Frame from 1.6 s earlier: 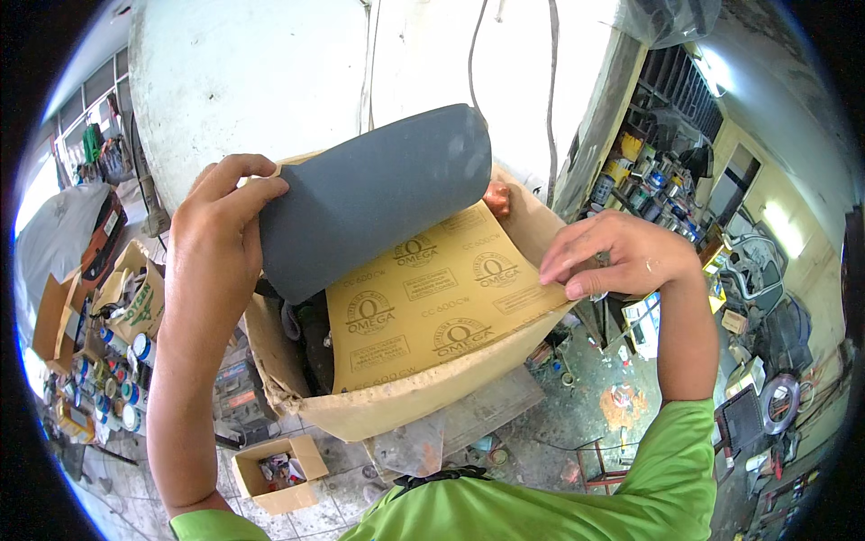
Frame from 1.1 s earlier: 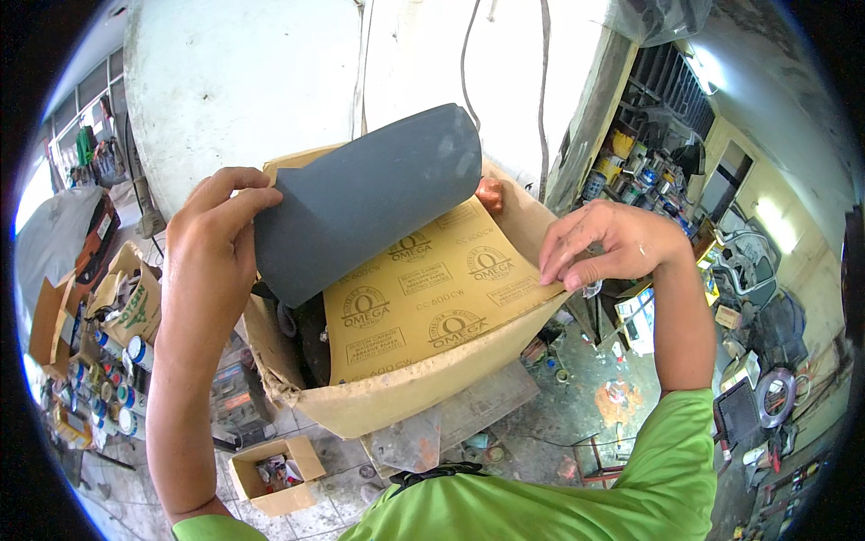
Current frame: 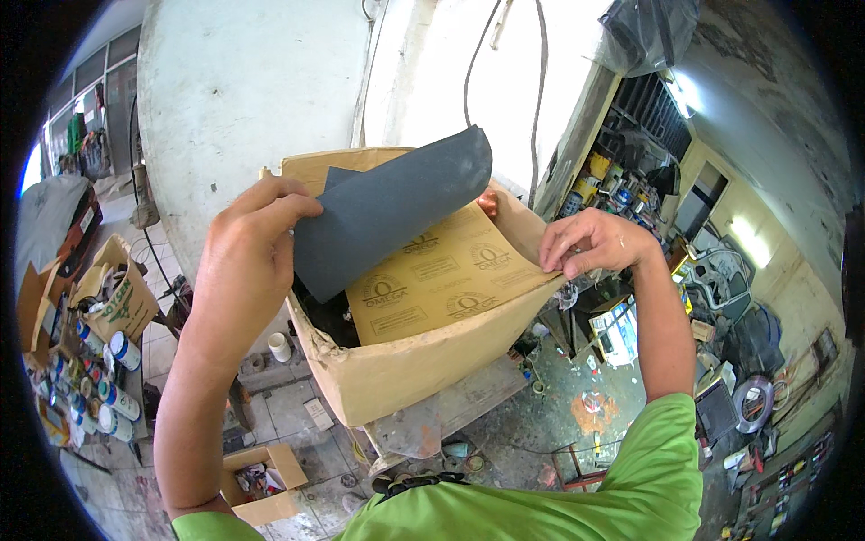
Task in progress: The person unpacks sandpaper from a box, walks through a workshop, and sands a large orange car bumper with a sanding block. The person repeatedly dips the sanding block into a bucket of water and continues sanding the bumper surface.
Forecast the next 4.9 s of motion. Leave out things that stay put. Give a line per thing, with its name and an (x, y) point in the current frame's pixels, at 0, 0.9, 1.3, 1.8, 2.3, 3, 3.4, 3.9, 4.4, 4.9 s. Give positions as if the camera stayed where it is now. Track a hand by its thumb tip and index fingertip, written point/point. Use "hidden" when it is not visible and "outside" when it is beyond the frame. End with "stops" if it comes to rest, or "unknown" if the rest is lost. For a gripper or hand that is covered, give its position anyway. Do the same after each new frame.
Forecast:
sandpaper sheet, dark with yellow back: (439, 281) (692, 127) (699, 278) outside outside hidden hidden hidden hidden hidden
curled sandpaper sheet, dark with yellow back: (392, 210) (355, 258) (348, 338) hidden hidden hidden hidden hidden hidden hidden
left hand: (278, 227)/(308, 207) (332, 296)/(350, 282) (422, 527)/(427, 464) outside outside unknown
right hand: (562, 275)/(552, 273) (817, 183)/(813, 174) (762, 350)/(758, 337) outside/(399, 525) outside unknown

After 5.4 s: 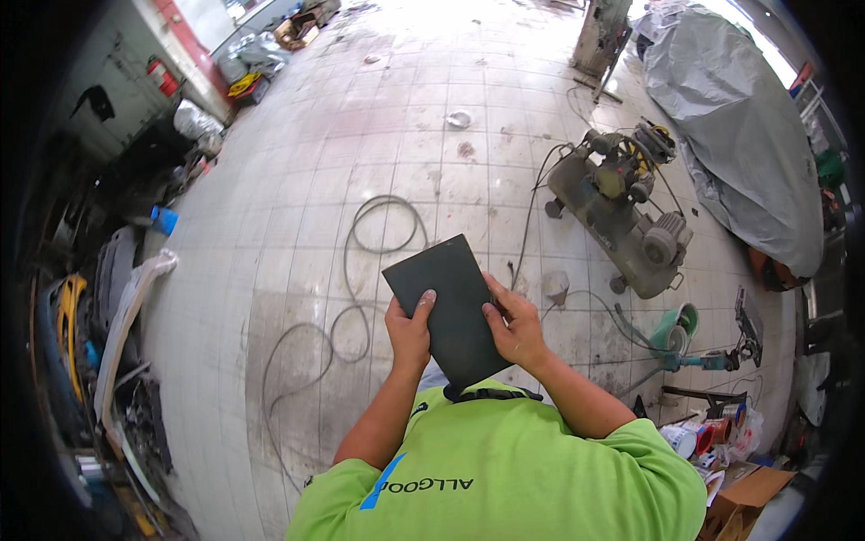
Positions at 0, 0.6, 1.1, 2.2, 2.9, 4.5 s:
sandpaper sheet, dark with yellow back: (449, 308) (499, 113) (509, 37) outside outside outside
left hand: (428, 291)/(422, 284) (489, 103)/(485, 104) (504, 30)/(498, 31) outside outside outside
right hand: (487, 307)/(484, 272) (523, 127)/(529, 106) (529, 40)/(530, 36) outside/(519, 1) outside outside

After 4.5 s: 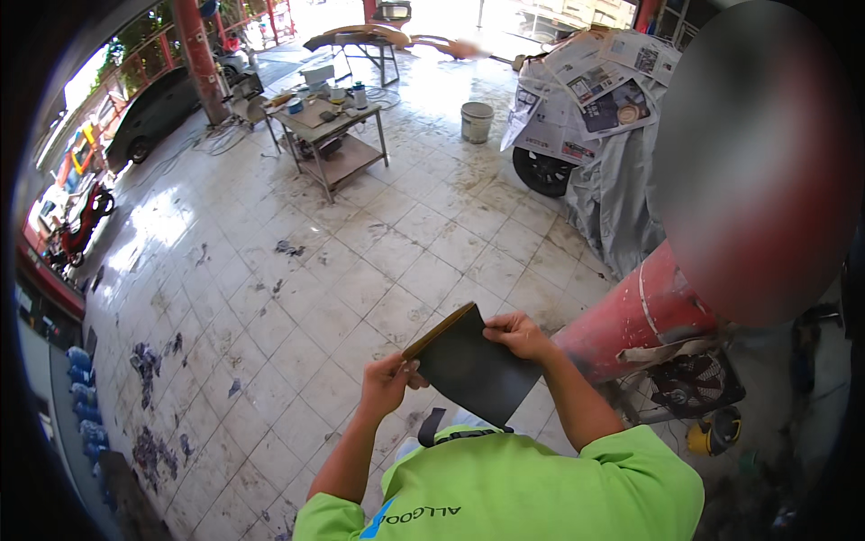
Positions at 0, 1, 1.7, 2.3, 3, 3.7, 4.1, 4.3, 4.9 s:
sandpaper sheet, dark with yellow back: (473, 365) (383, 168) (375, 111) (340, 90) (270, 102) (234, 105) (212, 113) (205, 114) (200, 108)
left hand: (415, 364)/(420, 356) (341, 161)/(344, 169) (358, 114)/(364, 121) (329, 99)/(335, 102) (266, 114)/(273, 117) (232, 114)/(237, 117) (214, 118)/(218, 121) (204, 118)/(207, 123) (194, 109)/(195, 110)
right hand: (485, 334)/(479, 333) (392, 159)/(388, 161) (390, 101)/(390, 101) (352, 82)/(350, 82) (275, 90)/(274, 91) (241, 98)/(240, 100) (216, 107)/(216, 109) (210, 109)/(209, 111) (205, 103)/(205, 104)

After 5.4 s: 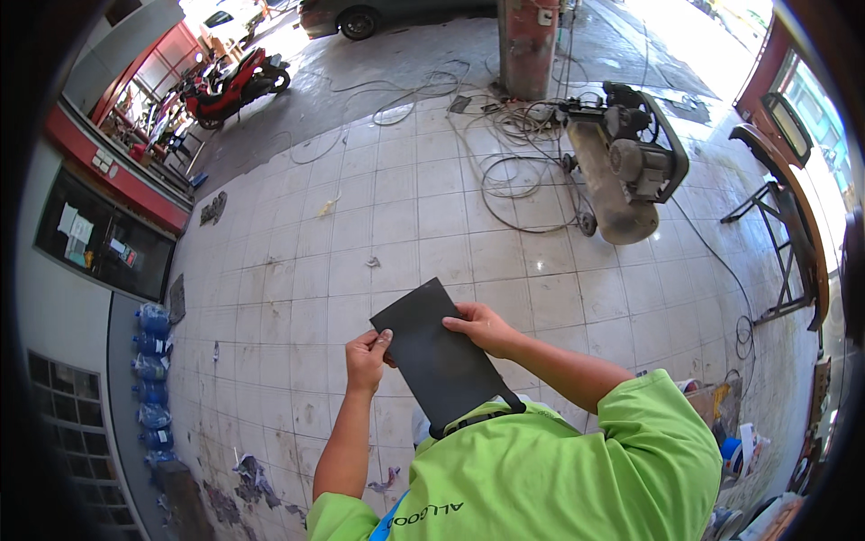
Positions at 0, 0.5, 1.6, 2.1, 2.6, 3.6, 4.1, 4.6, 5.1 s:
sandpaper sheet, dark with yellow back: (439, 354) (396, 215) (397, 60) (428, 43) (423, 26) (410, 2) (379, 6) (351, 14) (331, 23)
left hand: (389, 330)/(395, 343) (361, 186)/(365, 191) (380, 58)/(384, 63) (418, 40)/(420, 45) (411, 26)/(413, 29) (401, 0)/(403, 4) (373, 8)/(376, 10) (341, 17)/(345, 19) (317, 30)/(321, 32)
right hand: (444, 323)/(437, 323) (404, 182)/(402, 191) (402, 48)/(400, 52) (441, 37)/(440, 40) (433, 24)/(432, 26) outside/(417, 1) (383, 3)/(381, 5) (354, 10)/(353, 12) (333, 18)/(333, 22)

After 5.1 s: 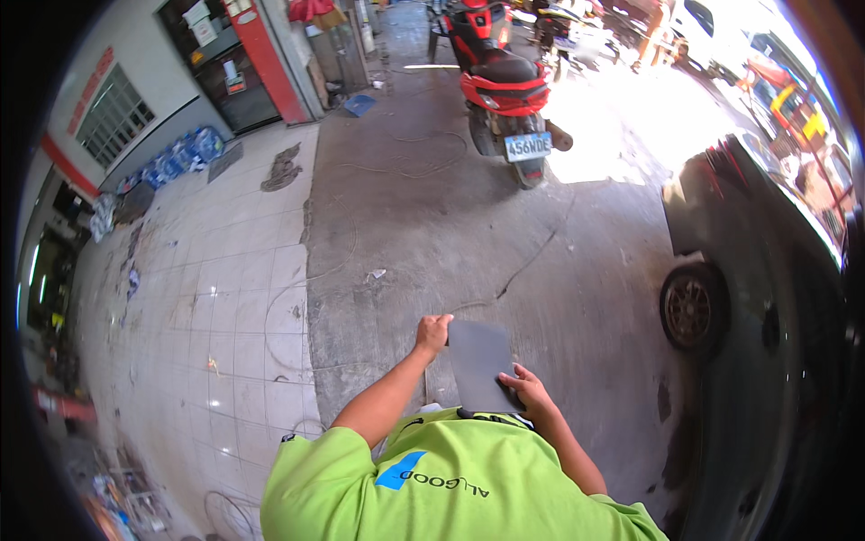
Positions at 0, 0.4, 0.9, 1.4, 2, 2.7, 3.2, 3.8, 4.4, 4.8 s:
sandpaper sheet, dark with yellow back: (482, 365) (500, 283) (385, 291) (302, 404) (222, 471) (178, 475) (152, 479) (135, 489) (128, 506) (127, 516)
left hand: (451, 312)/(450, 329) (472, 275)/(461, 271) (404, 281)/(391, 285) (297, 419)/(276, 442) (211, 485)/(212, 486) (175, 479)/(176, 480) (151, 479)/(150, 479) (135, 493)/(136, 497) (131, 518)/(133, 517) (130, 529)/(131, 528)
right hand: (500, 375)/(500, 365) (523, 273)/(514, 269) (419, 324)/(404, 283) (312, 379)/(303, 375) (221, 445)/(217, 456) (173, 473)/(174, 474) (148, 474)/(148, 475) (131, 485)/(133, 485) (126, 481)/(128, 482) (123, 504)/(124, 502)

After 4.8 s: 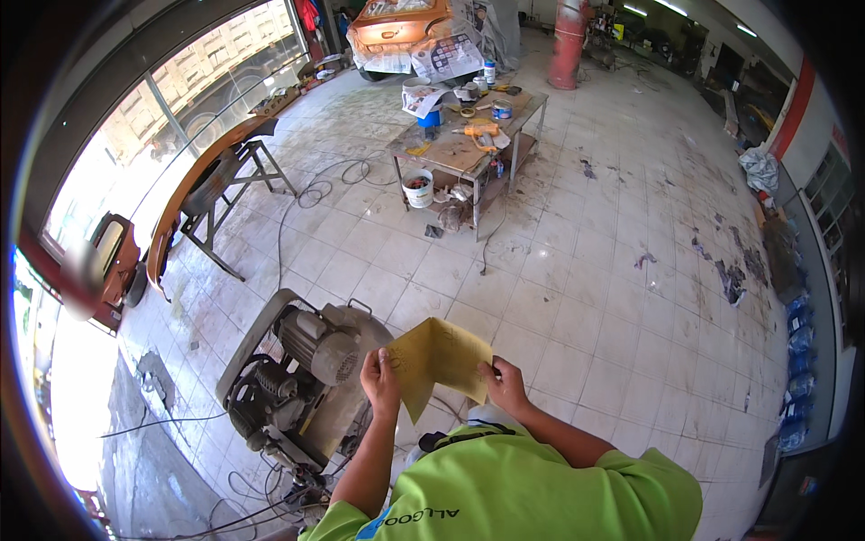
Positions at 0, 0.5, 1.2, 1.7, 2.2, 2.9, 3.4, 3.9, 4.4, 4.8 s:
sandpaper sheet, dark with yellow back: (435, 362) (388, 255) (368, 170) (338, 144) (323, 133) (309, 120) (324, 107) (333, 107) (315, 114) (314, 125)
half sheet of yellow-backed sandpaper: hidden hidden hidden hidden hidden (336, 109) (347, 104) (347, 109) (387, 110) (380, 108)
left hand: (383, 350)/(391, 354) (336, 254)/(341, 264) (330, 172)/(335, 184) (301, 152)/(307, 160) (296, 135)/(301, 142) (294, 115)/(297, 121) (322, 107)/(324, 110) (329, 105)/(326, 109) (311, 109)/(309, 115) (312, 124)/(312, 124)
right hand: (476, 370)/(481, 360) (423, 216)/(430, 224) (396, 139)/(399, 152) (356, 117)/(360, 127) (344, 111)/(346, 120) (348, 99)/(347, 106) (354, 99)/(354, 105) (356, 102)/(353, 107) (386, 104)/(386, 110) (383, 104)/(385, 107)

